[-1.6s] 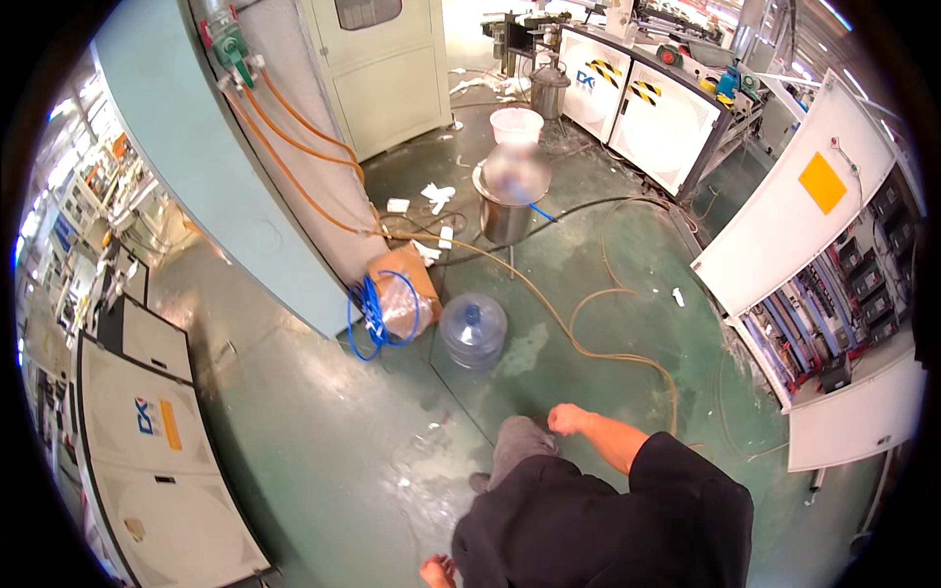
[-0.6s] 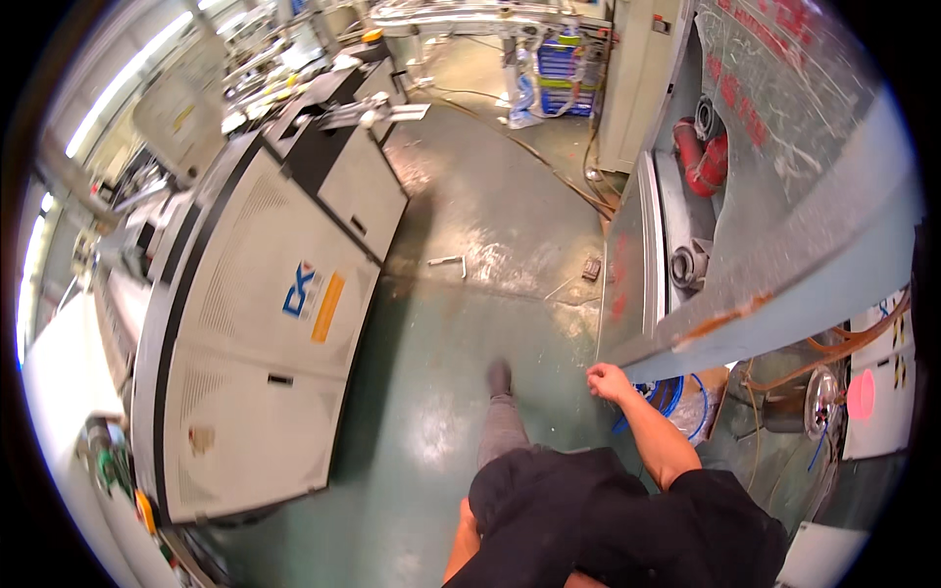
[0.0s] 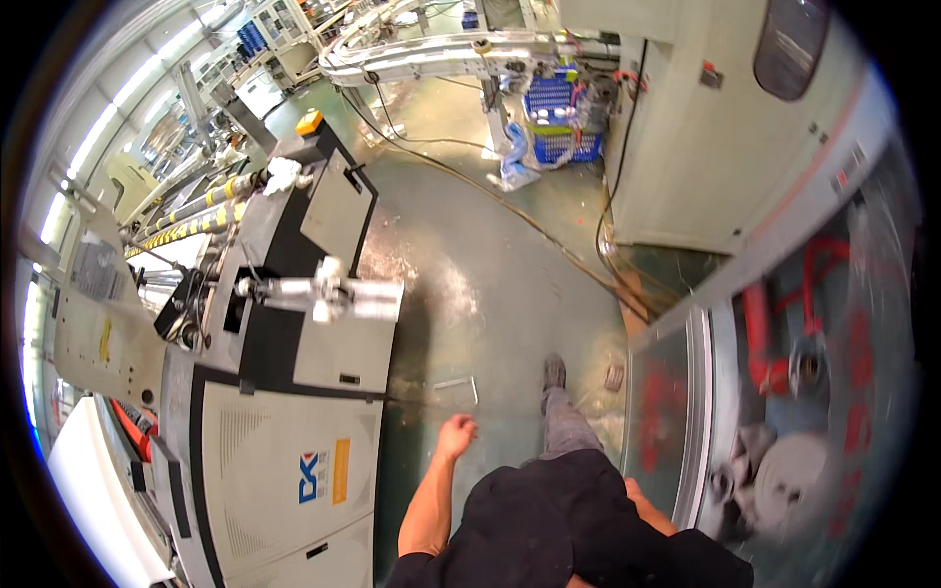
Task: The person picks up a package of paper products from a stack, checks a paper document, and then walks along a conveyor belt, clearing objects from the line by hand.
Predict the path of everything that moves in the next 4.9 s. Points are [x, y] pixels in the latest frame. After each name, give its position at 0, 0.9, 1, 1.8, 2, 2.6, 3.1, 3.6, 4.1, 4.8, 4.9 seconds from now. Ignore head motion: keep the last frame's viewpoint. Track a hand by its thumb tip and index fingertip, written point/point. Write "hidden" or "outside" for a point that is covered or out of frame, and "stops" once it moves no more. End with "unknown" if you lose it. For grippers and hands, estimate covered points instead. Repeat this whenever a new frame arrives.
left hand: [469, 425]/[472, 420] [431, 167]/[434, 170] [429, 156]/[432, 159] [362, 178]/[366, 179] [335, 181]/[336, 182] [284, 150]/[286, 152] [275, 148]/[277, 150] [277, 103]/[277, 103] [305, 92]/[305, 92] [348, 43]/[349, 45] [348, 45]/[349, 46]
right hand: [610, 483]/[615, 484] [547, 239]/[548, 248] [535, 228]/[539, 237] [421, 96]/[423, 99] [392, 113]/[393, 116] [307, 105]/[308, 107] [324, 105]/[327, 106] [319, 105]/[322, 107] [343, 60]/[345, 62] [363, 51]/[362, 53] [371, 44]/[370, 46]

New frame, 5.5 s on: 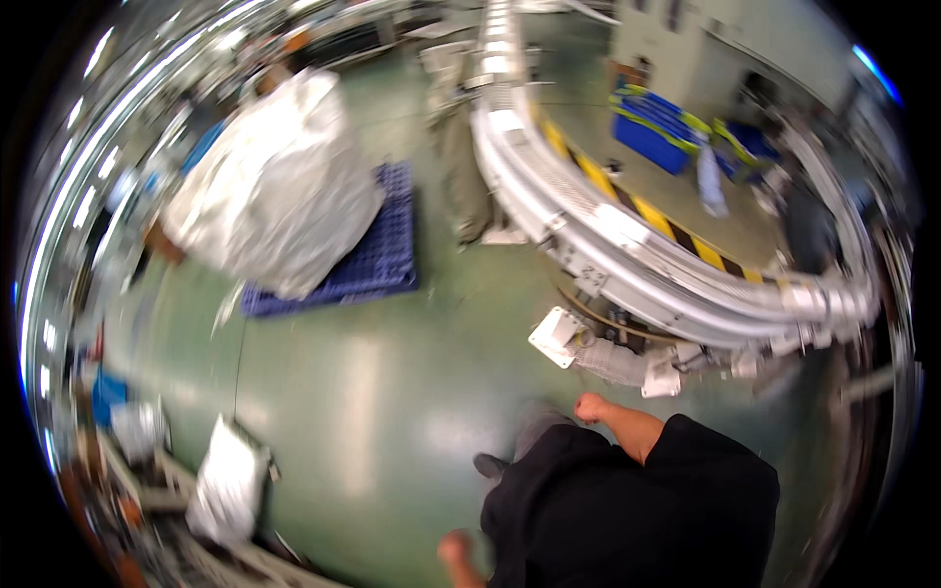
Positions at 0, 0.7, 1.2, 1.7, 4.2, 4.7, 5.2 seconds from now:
left hand: [463, 538]/[459, 537] [344, 367]/[347, 366] [320, 255]/[322, 256] [349, 158]/[351, 161] unknown
right hand: [575, 414]/[574, 415] [470, 297]/[469, 298] [429, 219]/[431, 221] [454, 114]/[467, 107] [375, 57]/[374, 59] [374, 25]/[376, 26] [377, 32]/[380, 33]

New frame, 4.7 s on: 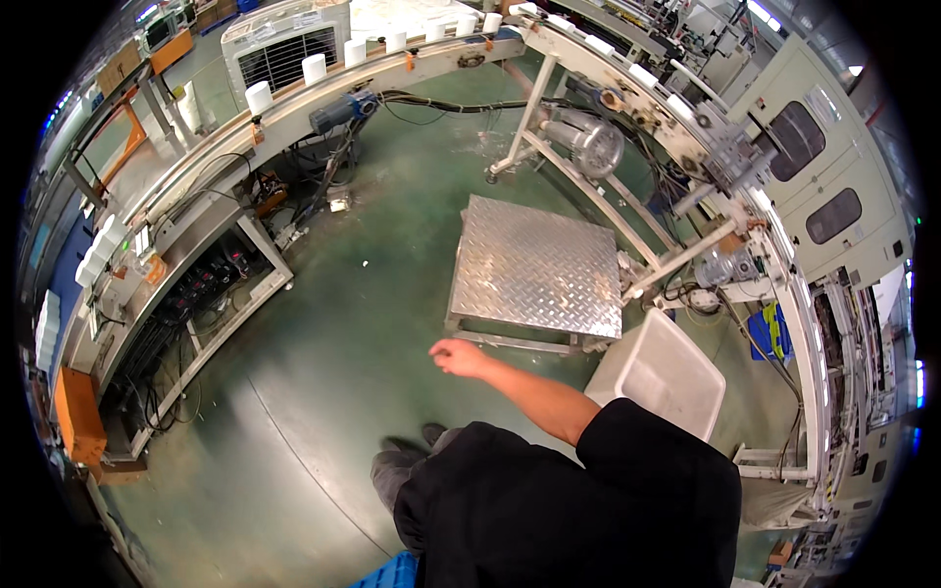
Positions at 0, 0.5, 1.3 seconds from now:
right hand: [437, 361]/[433, 354] [426, 356]/[426, 347] [413, 186]/[397, 163]

